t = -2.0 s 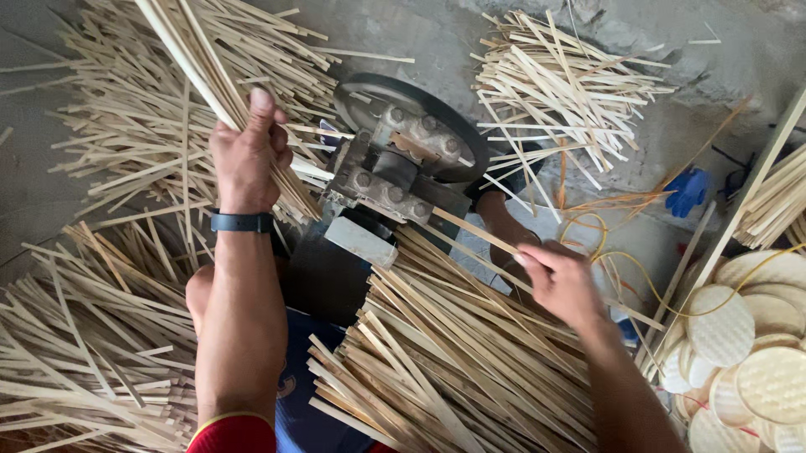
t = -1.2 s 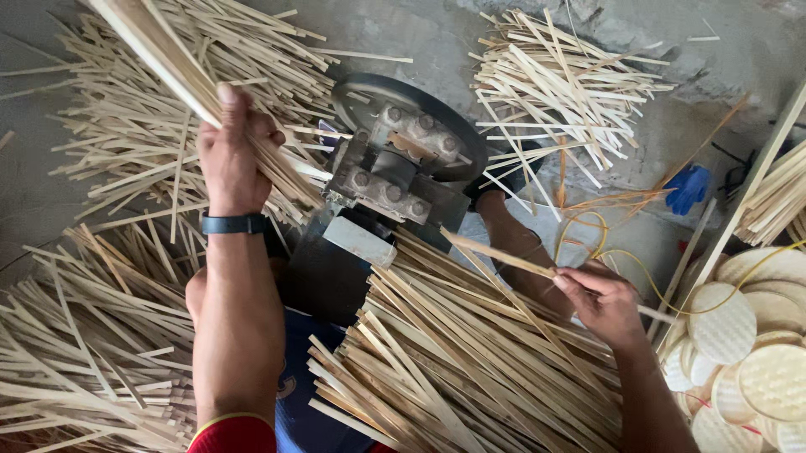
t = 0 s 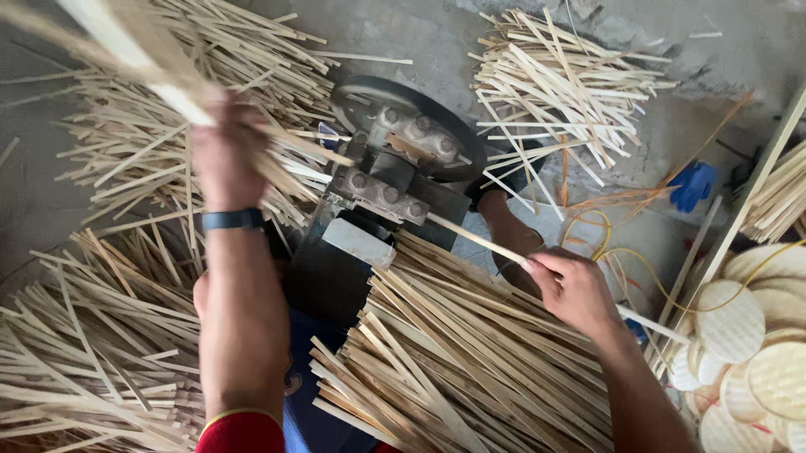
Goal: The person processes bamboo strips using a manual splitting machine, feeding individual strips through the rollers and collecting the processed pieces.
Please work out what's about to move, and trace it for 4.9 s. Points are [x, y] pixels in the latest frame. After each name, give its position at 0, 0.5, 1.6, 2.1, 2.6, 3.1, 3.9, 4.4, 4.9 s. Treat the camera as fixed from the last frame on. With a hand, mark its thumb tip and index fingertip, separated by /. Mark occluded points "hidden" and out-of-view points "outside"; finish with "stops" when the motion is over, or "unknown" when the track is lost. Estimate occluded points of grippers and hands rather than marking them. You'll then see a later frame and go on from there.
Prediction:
bundle of bamboo strips: [189, 94] [232, 103] [133, 137] [157, 130] [248, 112] [261, 111] [209, 106] [233, 109] [253, 114]
bamboo strip: [557, 276] [383, 179] hidden hidden hidden hidden hidden hidden hidden
bamboo strip: hidden hidden hidden [550, 270] [561, 262] [295, 120] hidden hidden hidden
bamboo strip: hidden hidden hidden hidden hidden hidden [541, 289] [543, 262] [231, 89]
left hand: [218, 92]/[233, 98] [266, 109]/[265, 116] [174, 163]/[141, 164] [192, 116]/[199, 119] [303, 124]/[291, 122] [303, 111]/[304, 120] [232, 92]/[248, 115] [277, 105]/[275, 121] [286, 107]/[293, 119]
right hand: [530, 266]/[532, 257] [492, 237]/[516, 252] [497, 277]/[496, 269] [540, 274]/[537, 261] [535, 253]/[533, 244] [505, 292]/[506, 278] [546, 300]/[557, 280] [527, 258]/[545, 283] [508, 275]/[502, 259]

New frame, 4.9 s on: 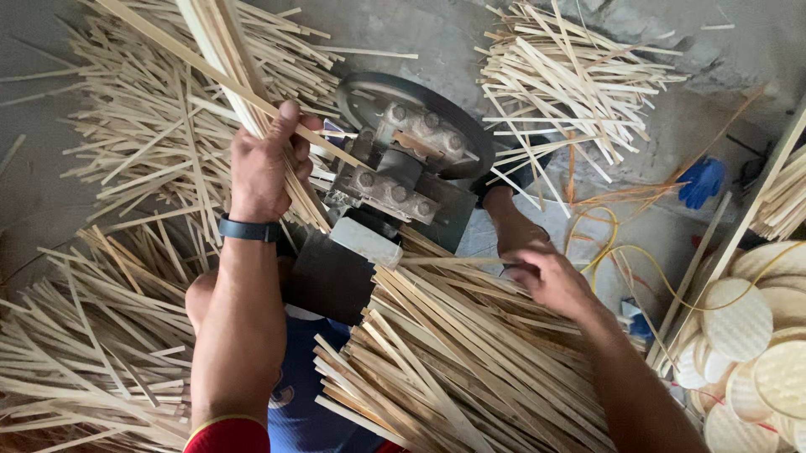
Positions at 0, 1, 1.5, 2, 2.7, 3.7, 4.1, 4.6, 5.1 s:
bundle of bamboo strips: [254, 111] [249, 105] [179, 107] [254, 109] [208, 102] [204, 97] [259, 108] [234, 108] [232, 106]
bamboo strip: hidden hidden [543, 263] [392, 179] hidden hidden hidden hidden hidden
bamboo strip: hidden hidden hidden hidden hidden [558, 265] [350, 153] hidden hidden
left hand: [288, 104]/[295, 116] [279, 96]/[283, 108] [188, 87]/[224, 105] [292, 106]/[292, 119] [235, 88]/[252, 116] [231, 87]/[253, 108] [297, 102]/[296, 110] [263, 93]/[273, 106] [256, 95]/[266, 107]
right hand: [510, 275]/[505, 258] [496, 305]/[500, 304] [544, 267]/[541, 256] [502, 249]/[506, 237] [523, 252]/[520, 243] [533, 259]/[529, 245] [501, 272]/[506, 251] [506, 291]/[507, 283] [527, 277]/[524, 270]

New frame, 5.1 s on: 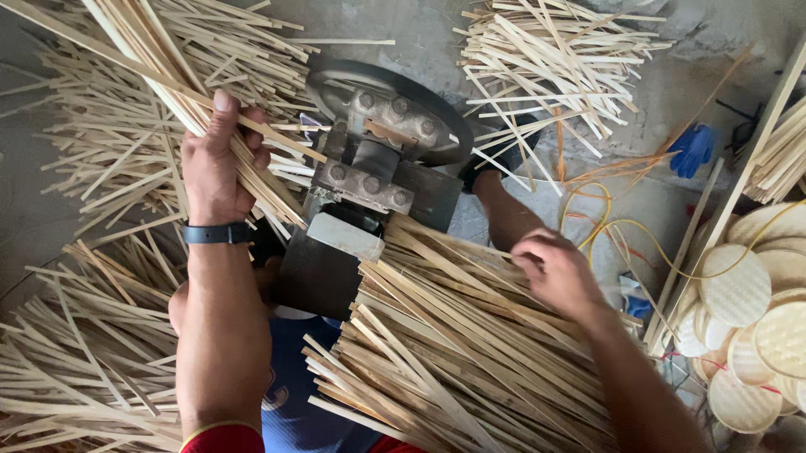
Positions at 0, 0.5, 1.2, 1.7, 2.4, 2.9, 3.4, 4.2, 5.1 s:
bundle of bamboo strips: [195, 111] [201, 111] [178, 108] [223, 115] [191, 105] [223, 114] [167, 103] [212, 111] [225, 116]
bamboo strip: hidden [532, 240] [184, 99] hidden hidden hidden hidden hidden hidden
bamboo strip: hidden hidden [537, 256] [364, 171] hidden hidden hidden hidden hidden
bamboo strip: hidden hidden hidden hidden [533, 239] [191, 88] hidden hidden hidden
bamboo strip: hidden hidden hidden hidden hidden hidden [554, 250] [179, 84] hidden
left hand: [218, 97]/[232, 109] [237, 102]/[242, 113] [209, 95]/[224, 104] [267, 112]/[256, 109] [227, 97]/[236, 112] [262, 105]/[260, 102] [209, 93]/[223, 107] [249, 104]/[249, 101] [268, 114]/[264, 103]
right hand: [518, 261]/[515, 254] [515, 237]/[508, 223] [519, 262]/[514, 254] [488, 242]/[498, 224] [506, 231]/[499, 223] [488, 288]/[488, 275] [552, 259]/[556, 245] [501, 287]/[497, 280] [482, 283]/[490, 268]

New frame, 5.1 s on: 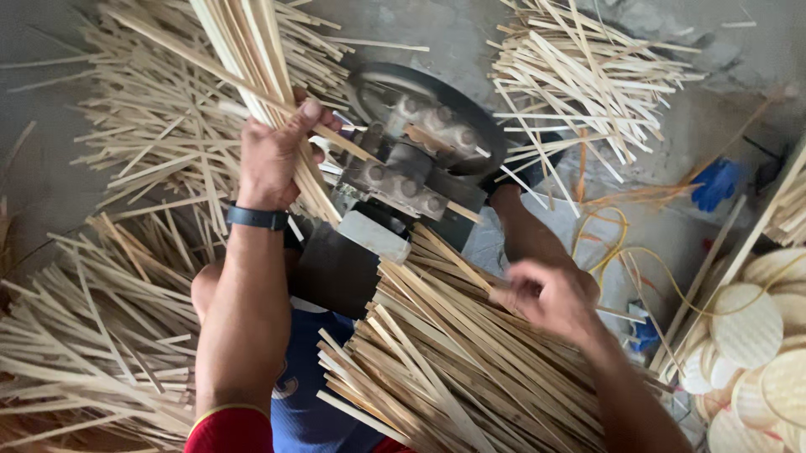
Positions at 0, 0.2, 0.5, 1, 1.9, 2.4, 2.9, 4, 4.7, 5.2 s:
bundle of bamboo strips: [271, 103] [266, 105] [224, 99] [237, 106] [294, 89] [316, 74] [319, 72] [237, 101] [204, 93] [248, 101]
bamboo strip: [296, 116] [237, 78] hidden hidden hidden hidden hidden hidden hidden hidden
bamboo strip: hidden [524, 311] [556, 286] hidden hidden hidden hidden hidden hidden hidden
bamboo strip: hidden hidden hidden hidden hidden hidden hidden hidden [551, 283] [533, 252]
left hand: [313, 105]/[308, 95] [301, 101]/[301, 94] [247, 85]/[260, 96] [287, 103]/[279, 113] [347, 114]/[346, 126] [368, 102]/[367, 119] [371, 99]/[371, 117] [289, 116]/[277, 115] [240, 87]/[252, 94] [296, 112]/[286, 111]
right hand: [498, 293]/[506, 278] [509, 299]/[507, 288] [552, 283]/[542, 269] [540, 261]/[543, 249] unknown

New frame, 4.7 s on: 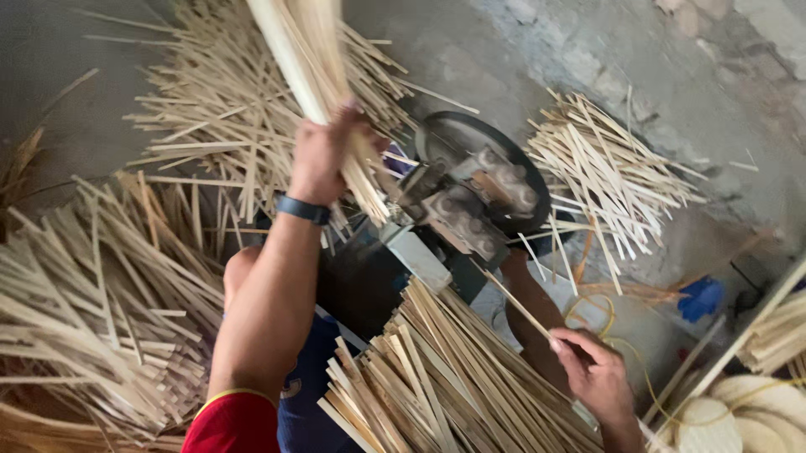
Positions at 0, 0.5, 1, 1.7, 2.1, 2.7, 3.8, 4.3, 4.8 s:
bundle of bamboo strips: [325, 101] [358, 117] [366, 107] [343, 108] [360, 111] [331, 97] [371, 109] [295, 101] [338, 103]
bamboo strip: [567, 352] [565, 320] [373, 112] hidden hidden hidden hidden hidden hidden
bamboo strip: hidden hidden hidden [578, 325] [509, 262] [366, 132] hidden hidden hidden
bamboo strip: hidden hidden hidden hidden hidden hidden hidden [547, 354] [566, 345]
left hand: [358, 104]/[362, 112] [398, 139]/[383, 134] [395, 130]/[400, 132] [388, 130]/[382, 143] [403, 145]/[391, 148] [364, 104]/[371, 117] [404, 139]/[401, 145] [332, 95]/[337, 103] [377, 107]/[369, 105]
right hand: [556, 348]/[554, 334] [534, 297]/[533, 282] [540, 356]/[536, 345] [582, 337]/[587, 327] [547, 312]/[551, 296] [551, 365]/[549, 355] [531, 318]/[533, 306] [559, 360]/[559, 350] [555, 345]/[561, 328]

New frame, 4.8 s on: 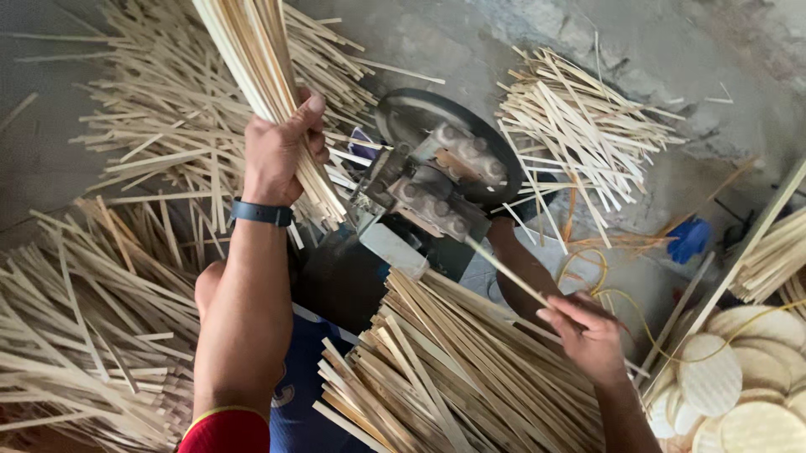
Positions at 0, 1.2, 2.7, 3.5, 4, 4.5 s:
bundle of bamboo strips: [277, 103] [238, 91] [243, 97] [311, 109] [271, 106] [294, 116]
bamboo strip: hidden hidden [602, 327] [395, 182] [292, 102] hidden
bamboo strip: hidden hidden hidden hidden [561, 318] [471, 239]
left hand: [319, 101]/[312, 100] [270, 83]/[278, 86] [279, 88]/[279, 91] [359, 130]/[349, 120] [301, 94]/[307, 105] [340, 119]/[327, 113]
right hand: [544, 312]/[547, 295] [547, 299]/[552, 286] [580, 322]/[586, 309] [519, 293]/[527, 272] [567, 327]/[570, 316] [522, 277]/[527, 267]

